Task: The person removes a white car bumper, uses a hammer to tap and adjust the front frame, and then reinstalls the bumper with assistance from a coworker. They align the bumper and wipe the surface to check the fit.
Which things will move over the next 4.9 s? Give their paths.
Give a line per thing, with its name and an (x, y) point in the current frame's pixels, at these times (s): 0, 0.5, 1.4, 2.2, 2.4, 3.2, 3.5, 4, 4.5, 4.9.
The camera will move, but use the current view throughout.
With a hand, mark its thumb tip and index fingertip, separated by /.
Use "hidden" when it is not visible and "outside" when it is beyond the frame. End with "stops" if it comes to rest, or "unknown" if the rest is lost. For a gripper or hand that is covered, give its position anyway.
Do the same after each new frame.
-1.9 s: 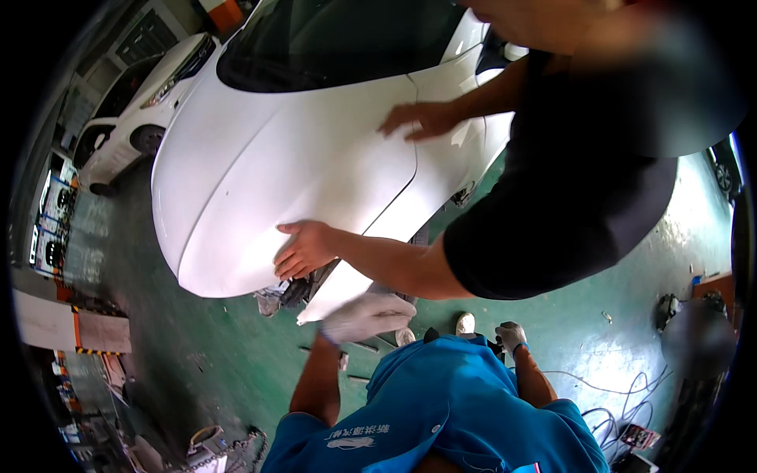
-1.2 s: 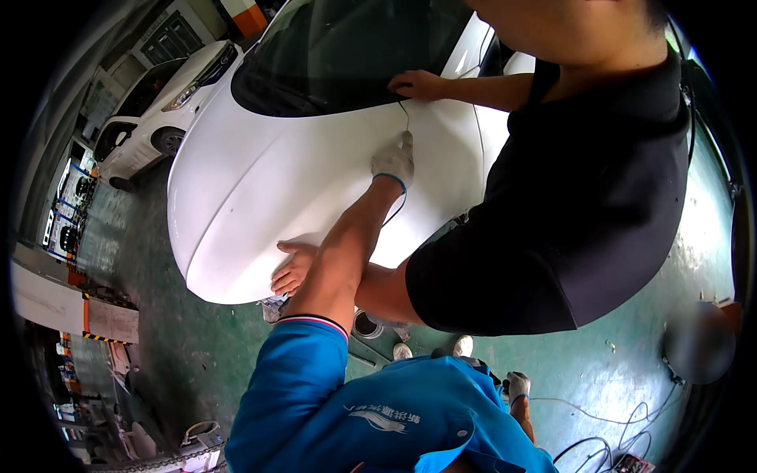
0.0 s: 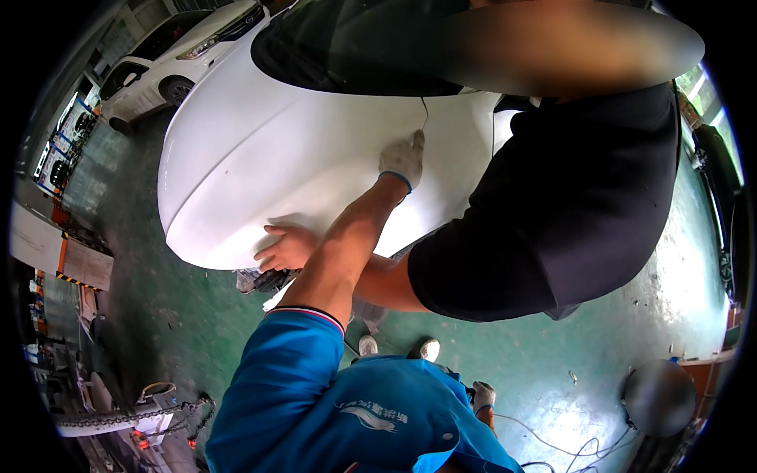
white front fender: (447, 177) (447, 177) (447, 177) (447, 177) (447, 177) (443, 191) (452, 186) (406, 232) (421, 209) (426, 208)
left hand: (422, 141)/(410, 153) (422, 144)/(418, 145) (414, 163)/(416, 149) (312, 235)/(290, 218) (309, 239)/(286, 219) (303, 250)/(295, 255) (312, 249)/(307, 257) (314, 256)/(310, 259) (312, 266)/(312, 274) (313, 264)/(314, 273)
right hand: (475, 384)/(472, 383) (476, 387)/(474, 386) (471, 382)/(470, 379) (461, 365)/(460, 362) (462, 360)/(459, 362) (472, 363)/(473, 367) (456, 360)/(459, 357) (325, 262)/(328, 256) (306, 254)/(319, 255) (307, 251)/(321, 254)

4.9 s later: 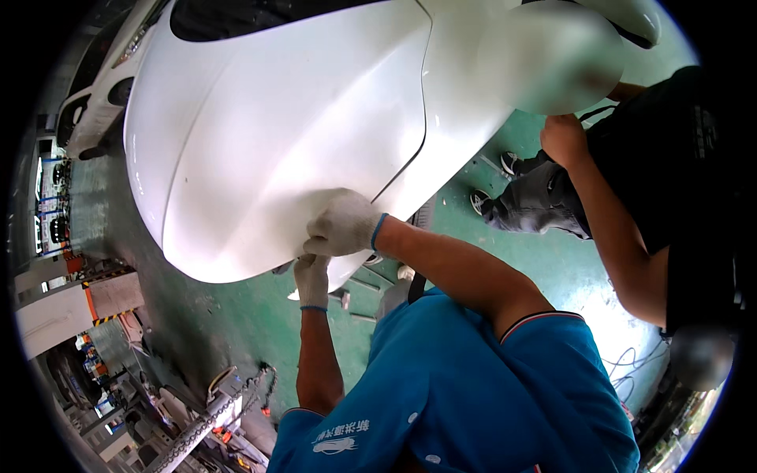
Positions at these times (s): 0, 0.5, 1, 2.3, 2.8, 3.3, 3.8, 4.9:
left hand: (325, 241)/(329, 247) (321, 236)/(323, 245) (326, 225)/(326, 230) (319, 186)/(293, 169) (320, 187)/(293, 169) (348, 237)/(327, 212) (320, 295)/(302, 283) (317, 264)/(283, 249)
right hand: (311, 240)/(329, 235) (311, 235)/(324, 227) (518, 269)/(520, 271) (521, 305)/(521, 309) (540, 290)/(537, 293) (503, 338)/(501, 341) (496, 355)/(495, 360) (494, 188)/(501, 174)

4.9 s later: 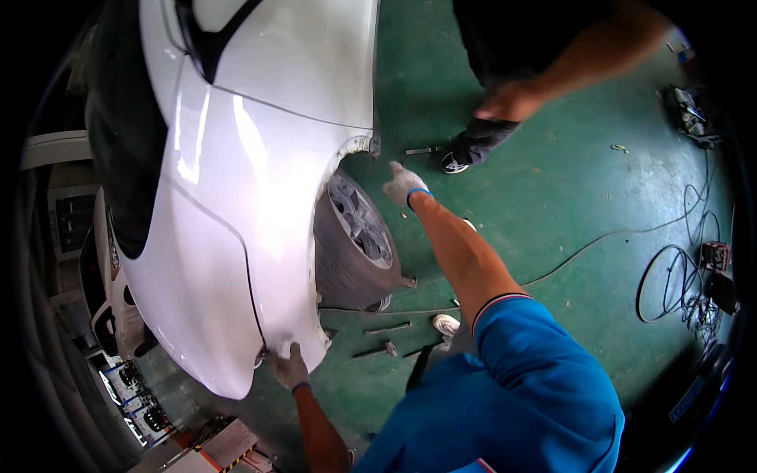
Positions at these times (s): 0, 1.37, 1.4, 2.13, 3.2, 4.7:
white front fender: (274, 219) (273, 184) (272, 186) (269, 204) (271, 210) (291, 198)
left hand: (293, 349)/(266, 351) (300, 354)/(265, 359) (302, 354)/(267, 361) (299, 340)/(273, 353) (306, 333)/(277, 347) (414, 374)/(417, 371)
right hand: (390, 188)/(394, 168) (381, 165)/(376, 155) (388, 177)/(383, 168) (303, 108)/(294, 84) (442, 289)/(437, 281) (440, 275)/(441, 273)

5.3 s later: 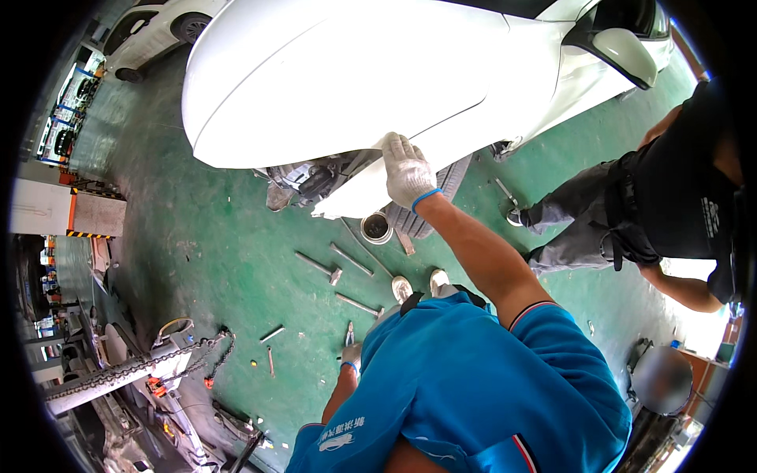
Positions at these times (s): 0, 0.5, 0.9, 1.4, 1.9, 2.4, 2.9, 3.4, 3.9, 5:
white front fender: (491, 118) (491, 118) (491, 118) (491, 118) (470, 128) (472, 141) (473, 145) (465, 154) (472, 145) (488, 118)
left hand: (362, 341)/(362, 348) (353, 292)/(355, 295) (369, 350)/(370, 349) (351, 345)/(352, 344) (295, 331)/(296, 335) (341, 217)/(331, 204) (348, 210)/(341, 202) (347, 211)/(338, 204) (342, 212)/(336, 208) (276, 152)/(263, 137)
right hand: (396, 170)/(389, 139) (398, 173)/(390, 138) (413, 200)/(410, 177) (396, 178)/(396, 135) (381, 175)/(382, 160) (352, 170)/(359, 166) (354, 170)/(362, 169) (354, 176)/(361, 174) (347, 182)/(354, 179) (367, 105)/(384, 85)

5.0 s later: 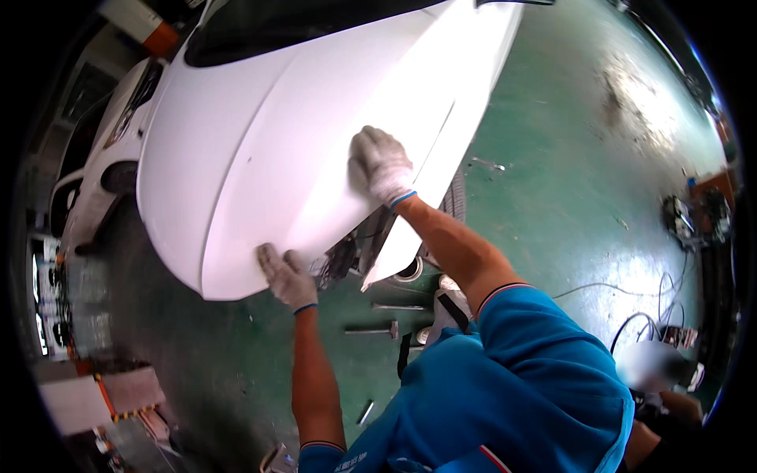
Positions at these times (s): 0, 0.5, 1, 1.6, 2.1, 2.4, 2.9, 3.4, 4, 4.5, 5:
white front fender: (464, 124) (464, 124) (464, 124) (464, 124) (471, 102) (465, 110) (461, 113) (467, 132) stops
left hand: (294, 253)/(271, 245) (418, 408)/(414, 408) (382, 371)/(385, 369) (396, 371)/(392, 376) (369, 198)/(335, 187) (372, 203)/(336, 194) (378, 203)/(343, 194) (473, 390)/(473, 395) (434, 404)/(437, 399) (388, 423)/(392, 423) (270, 418)/(271, 420)
right hand: (361, 160)/(366, 132) (374, 154)/(374, 127) (361, 163)/(365, 138) (363, 184)/(359, 155) (505, 233)/(506, 235) (564, 267)/(564, 269) (494, 217)/(491, 219) (410, 217)/(394, 200) (278, 273)/(252, 269) (229, 287)/(214, 275) (197, 265)/(187, 246)

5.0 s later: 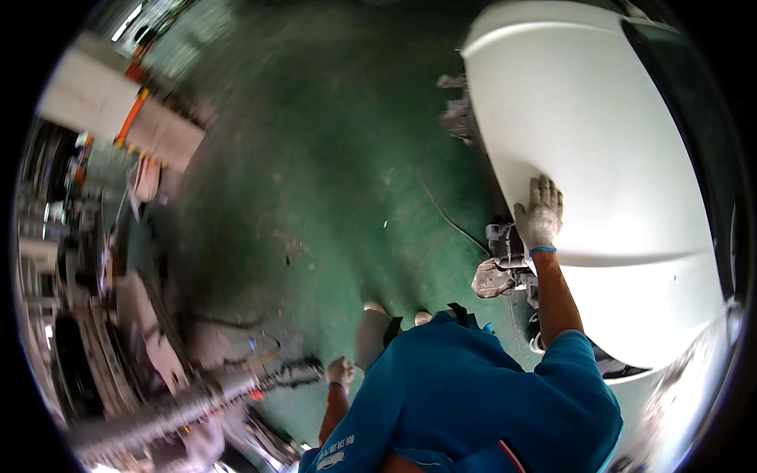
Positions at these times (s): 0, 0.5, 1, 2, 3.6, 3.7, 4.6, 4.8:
white car hood: (597, 177) (597, 177) (597, 177) (621, 147) (635, 129) (636, 131) (645, 108) (658, 120)
left hand: (342, 357)/(343, 361) (359, 174)/(357, 163) (487, 94)/(506, 84) (484, 66)/(497, 66) (490, 68)/(497, 70) (490, 67)/(498, 69) (491, 59)/(503, 57) (489, 58)/(504, 54)
right hand: (521, 206)/(535, 180) (545, 180)/(559, 171) (549, 186)/(564, 182) (552, 231)/(551, 207) (553, 291)/(554, 277) (560, 284)/(561, 267) (414, 268)/(410, 265) (406, 273)/(400, 273)

